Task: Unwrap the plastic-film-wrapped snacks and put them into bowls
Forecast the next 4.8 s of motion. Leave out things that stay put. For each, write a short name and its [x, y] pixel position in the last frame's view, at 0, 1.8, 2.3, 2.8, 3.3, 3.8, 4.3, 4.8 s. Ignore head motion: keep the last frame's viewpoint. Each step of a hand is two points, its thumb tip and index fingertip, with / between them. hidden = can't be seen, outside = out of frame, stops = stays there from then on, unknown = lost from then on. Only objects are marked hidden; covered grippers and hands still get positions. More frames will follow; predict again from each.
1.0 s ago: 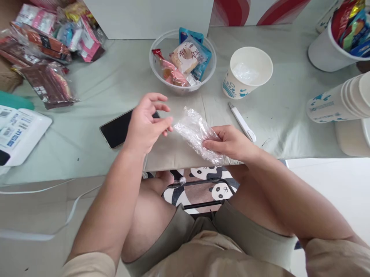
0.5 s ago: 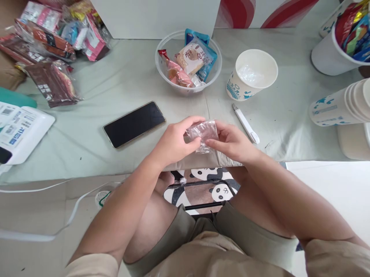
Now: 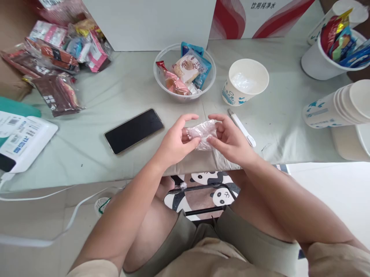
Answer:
small folded clear plastic film: [203, 134] hidden hidden hidden [239, 85] stops
clear plastic film wrapper: [61, 94] [61, 94] [72, 76] [204, 139] [191, 120] [186, 122] [187, 118] [181, 113]
brown and pink cocoa snack packet: [57, 94] [57, 94] [68, 77] [202, 146] [187, 121] [184, 122] [184, 119] [179, 113]
white utility knife: [242, 129] hidden hidden hidden [235, 125] [200, 136] [201, 141] [208, 151]
left hand: [202, 142]/[199, 119] [28, 110]/[42, 127] [60, 99]/[71, 117] [186, 115]/[205, 117] [196, 128]/[191, 107] [191, 127]/[187, 106] [188, 125]/[185, 109] [179, 118]/[169, 97]
right hand: [206, 138]/[208, 120] [57, 100]/[60, 82] [74, 94]/[64, 65] [207, 159]/[199, 167] [233, 129]/[235, 125] [191, 122]/[196, 132] [188, 131]/[201, 150] [197, 146]/[211, 162]

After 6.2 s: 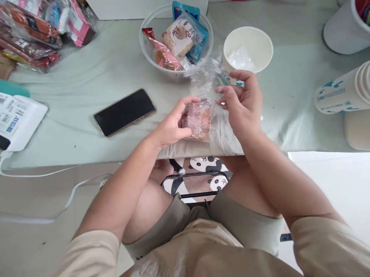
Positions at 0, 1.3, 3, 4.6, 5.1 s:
clear plastic film wrapper: [206, 88] [189, 89] [197, 102] [173, 113] [175, 105]
brown and pink cocoa snack packet: [195, 121] [180, 108] [195, 103] [203, 113] [206, 131]
small orange snack packet: [199, 123] [194, 114] hidden [198, 116] [206, 132]
left hand: [193, 135]/[201, 102] [188, 117]/[182, 98] [175, 102]/[179, 105] [143, 70]/[148, 99] [142, 42]/[137, 73]
right hand: [222, 81]/[220, 83] [190, 128]/[206, 129] unknown

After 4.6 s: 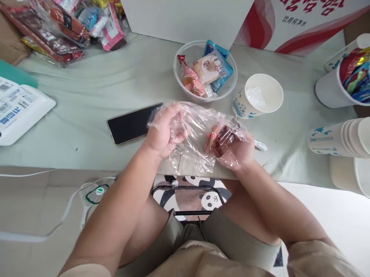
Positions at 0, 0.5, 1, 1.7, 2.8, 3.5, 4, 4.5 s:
clear plastic film wrapper: [197, 135] [202, 130] [130, 104] [149, 131] [193, 149] [204, 178] [196, 171] [190, 171]
brown and pink cocoa snack packet: [225, 141] [222, 156] [221, 143] [207, 59] [213, 77] stops
small orange snack packet: [214, 138] [217, 153] [212, 143] [190, 81] stops
left hand: [181, 95]/[178, 119] [192, 77]/[195, 109] [78, 75]/[92, 91] [121, 96]/[121, 105] [170, 123]/[162, 137] [166, 123]/[164, 133] [170, 134]/[166, 144] [175, 133]/[163, 143]
right hand: [231, 131]/[219, 127] [218, 130]/[202, 137] [237, 126]/[213, 117] [202, 67]/[215, 33] [239, 124]/[231, 127] [253, 142]/[254, 122] [212, 151]/[205, 148] [206, 151]/[199, 141]

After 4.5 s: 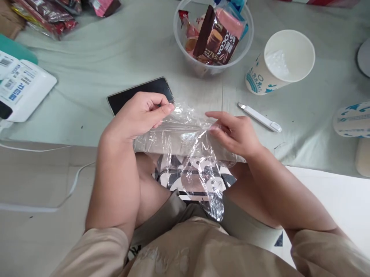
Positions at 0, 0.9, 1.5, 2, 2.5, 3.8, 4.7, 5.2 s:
clear plastic film wrapper: [191, 150] [203, 107] [207, 99] [209, 94] [220, 112] [214, 117] [216, 114] [214, 112]
left hand: [175, 109]/[163, 120] [144, 56]/[153, 77] [160, 73]/[144, 78] [210, 130]/[218, 121] [194, 117]/[200, 122] [193, 106]/[192, 120] [196, 103]/[193, 112] [176, 108]/[187, 117]
right hand: [208, 129]/[202, 119] [281, 76]/[259, 96] [274, 85]/[257, 89] [255, 94]/[247, 101] unknown

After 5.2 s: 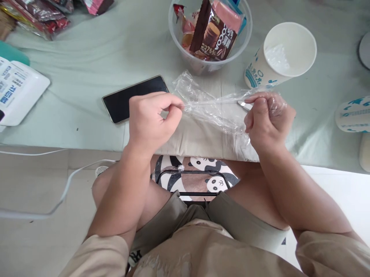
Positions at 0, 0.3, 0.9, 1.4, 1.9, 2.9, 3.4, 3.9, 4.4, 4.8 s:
clear plastic film wrapper: [214, 109] [213, 109] [205, 110] [210, 115] [192, 126] [179, 119] [189, 119] [187, 114] [197, 107] [195, 92]
left hand: [174, 107]/[185, 116] [152, 97]/[169, 103] [164, 105]/[165, 114] [177, 113]/[171, 124] [154, 89]/[142, 107] [111, 94]/[108, 124] [127, 101]/[129, 117] [132, 104]/[139, 107] [146, 102]/[146, 102] [145, 99]/[123, 68]
right hand: [259, 96]/[242, 108] [265, 103]/[245, 110] [254, 118]/[263, 95] [258, 104]/[247, 112] [224, 176]/[233, 177] unknown

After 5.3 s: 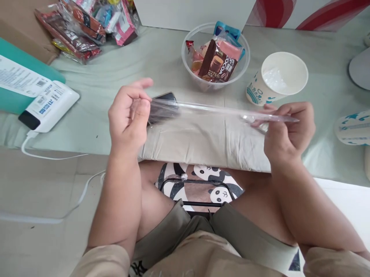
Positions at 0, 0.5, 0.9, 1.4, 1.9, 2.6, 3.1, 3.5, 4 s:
clear plastic film wrapper: [205, 112] [206, 172] [205, 118] [213, 103] [210, 111] [213, 127] [211, 125] [211, 136] [208, 148]
left hand: [151, 98]/[151, 102] [193, 120]/[185, 123] [172, 98]/[176, 99] [194, 117]/[180, 91] [186, 124]/[191, 126] [207, 130]/[197, 128] [197, 133]/[198, 124] [191, 119]/[192, 126] [195, 134]/[203, 123]
right hand: [271, 114]/[274, 120] [236, 138]/[237, 113] [214, 126]/[220, 132] [233, 123]/[242, 94] [226, 125]/[227, 127] [243, 116]/[239, 115] [221, 128]/[216, 121] [235, 125]/[229, 135] [213, 155]/[217, 153]

